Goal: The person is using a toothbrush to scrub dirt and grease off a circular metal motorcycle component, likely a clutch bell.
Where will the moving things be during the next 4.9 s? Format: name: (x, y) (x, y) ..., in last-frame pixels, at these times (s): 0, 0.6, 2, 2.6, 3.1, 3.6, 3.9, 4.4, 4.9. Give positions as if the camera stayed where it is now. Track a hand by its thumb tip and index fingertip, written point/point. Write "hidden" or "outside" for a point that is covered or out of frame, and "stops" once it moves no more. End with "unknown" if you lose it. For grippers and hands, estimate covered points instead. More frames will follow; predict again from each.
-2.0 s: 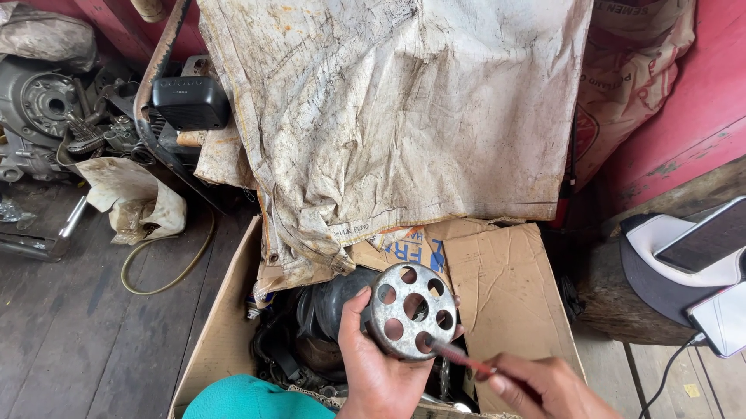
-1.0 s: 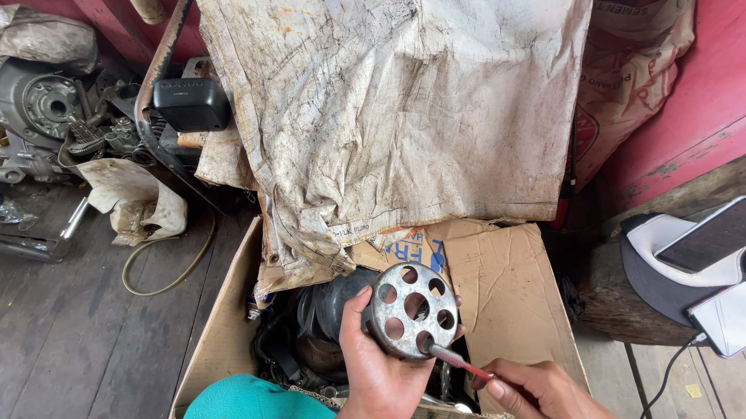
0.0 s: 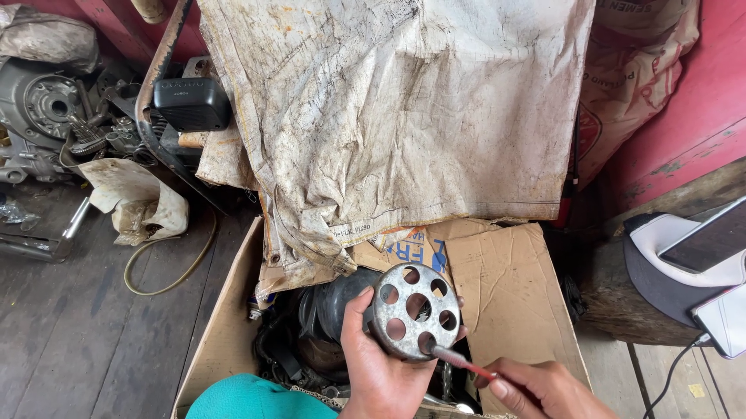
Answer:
red toothbrush: (486, 375) (485, 377) (489, 371) (499, 359) (492, 366) (492, 361) (496, 359) (490, 365) (494, 351)
right hand: (489, 383)/(482, 388) (487, 385)/(479, 393) (486, 383)/(500, 398) (496, 374)/(491, 379) (490, 378)/(492, 389) (494, 376)/(485, 376) (500, 371)/(485, 361) (495, 375)/(485, 372) (503, 360)/(489, 366)

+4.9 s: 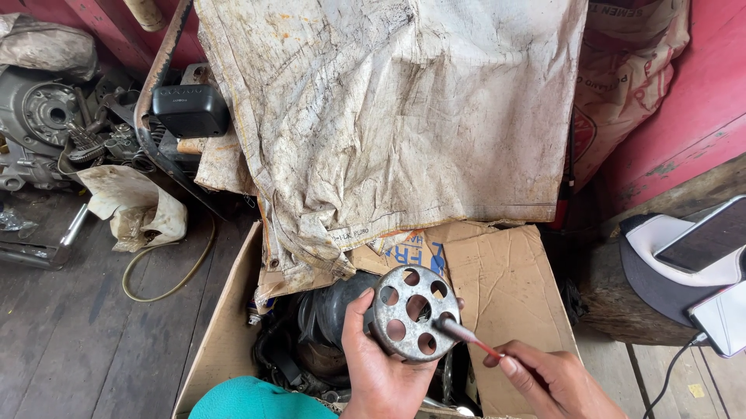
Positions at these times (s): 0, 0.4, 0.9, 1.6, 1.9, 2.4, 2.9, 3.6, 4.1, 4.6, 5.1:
red toothbrush: (493, 353) (488, 359) (484, 372) (485, 373) (485, 374) (491, 355) (481, 380) (496, 348) (491, 359) (492, 354) (489, 364)
right hand: (502, 362)/(488, 368) (496, 367)/(485, 374) (490, 379)/(480, 384) (489, 380)/(480, 386) (490, 381)/(478, 385) (500, 364)/(486, 369) (486, 384)/(476, 393) (507, 359)/(489, 365) (499, 367)/(488, 374) (502, 363)/(489, 372) (494, 372)/(482, 377)

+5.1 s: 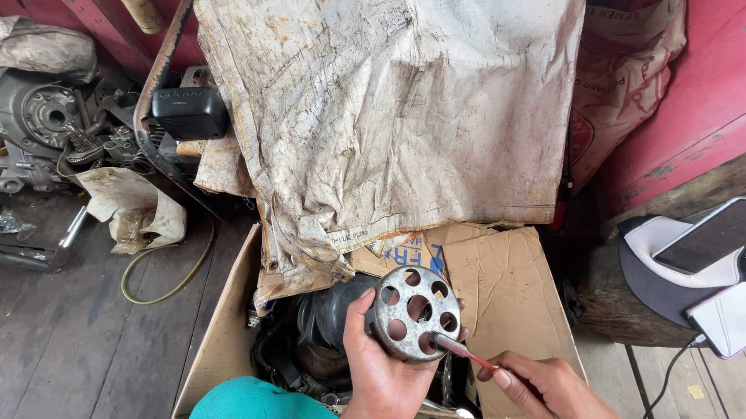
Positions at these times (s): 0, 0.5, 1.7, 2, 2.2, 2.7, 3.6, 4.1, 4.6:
red toothbrush: (488, 365) (488, 366) (491, 362) (492, 360) (497, 351) (506, 331) (491, 359) (497, 349) (499, 346)
right hand: (494, 374)/(481, 379) (494, 374)/(483, 379) (497, 369)/(485, 378) (499, 367)/(485, 378) (504, 360)/(489, 371) (516, 344)/(499, 352) (497, 369)/(478, 382) (505, 359)/(495, 381) (492, 378)/(488, 397)

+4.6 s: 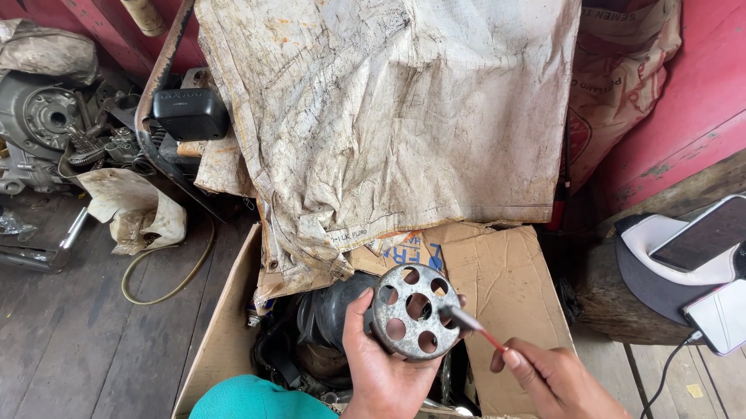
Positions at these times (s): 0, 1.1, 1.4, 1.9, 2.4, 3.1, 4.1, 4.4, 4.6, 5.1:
red toothbrush: (498, 345) (491, 358) (485, 371) (485, 369) (493, 353) (488, 370) (499, 345) (490, 361) (494, 357) (487, 374)
right hand: (491, 376)/(488, 395) (498, 366)/(490, 383) (492, 379)/(484, 394) (490, 377)/(486, 396) (500, 363)/(489, 381) (494, 378)/(487, 395) (508, 356)/(495, 373) (496, 368)/(486, 387) (499, 366)/(488, 386) (493, 381)/(486, 398)

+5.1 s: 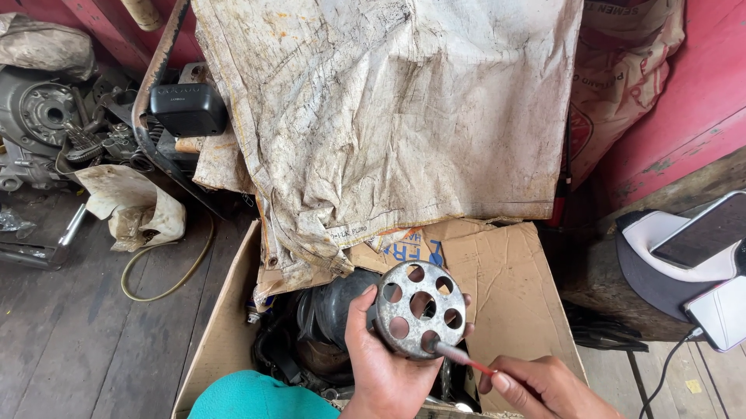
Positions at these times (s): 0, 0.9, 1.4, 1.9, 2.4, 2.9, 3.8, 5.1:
round metal clutch bell with holes: (421, 308) (421, 309) (421, 309) (422, 304) (413, 283) (384, 273) (377, 278) (372, 280)
red toothbrush: (486, 370) (493, 353) (492, 355) (494, 342) (486, 310) (467, 300) (460, 299) (456, 321)
left hand: (373, 289)/(419, 272) (373, 290)/(414, 273) (375, 290)/(420, 272) (374, 284)/(410, 276) (359, 262)/(425, 251) (331, 260)/(391, 234) (319, 264)/(379, 227) (318, 265)/(370, 230)
right hand: (492, 377)/(486, 394) (500, 363)/(488, 380) (498, 365)/(487, 384) (500, 352)/(495, 337) (504, 333)/(490, 305) (483, 321)/(464, 293) (477, 314)/(464, 294) (470, 339)/(446, 313)

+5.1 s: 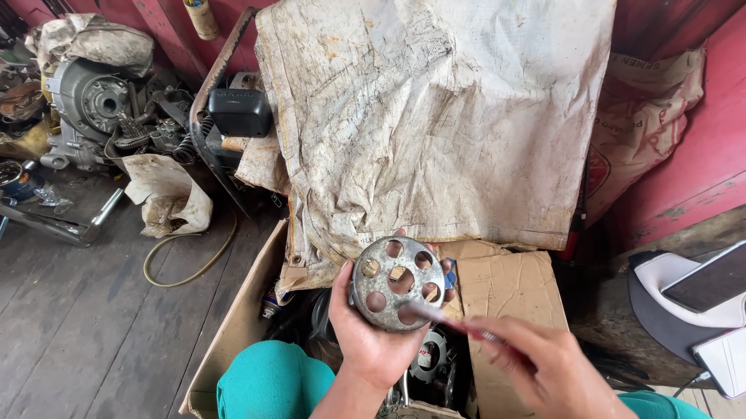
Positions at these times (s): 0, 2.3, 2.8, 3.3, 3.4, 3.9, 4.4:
round metal clutch bell with holes: (399, 283) (416, 288) stops
red toothbrush: (473, 331) hidden hidden outside (595, 406) (489, 317) (474, 331)
left hand: (350, 262)/(401, 237) (367, 267)/(421, 242) (372, 267)/(424, 245) (372, 266)/(421, 247) (370, 265)/(417, 247) (376, 269)/(427, 248) (371, 270)/(419, 254)

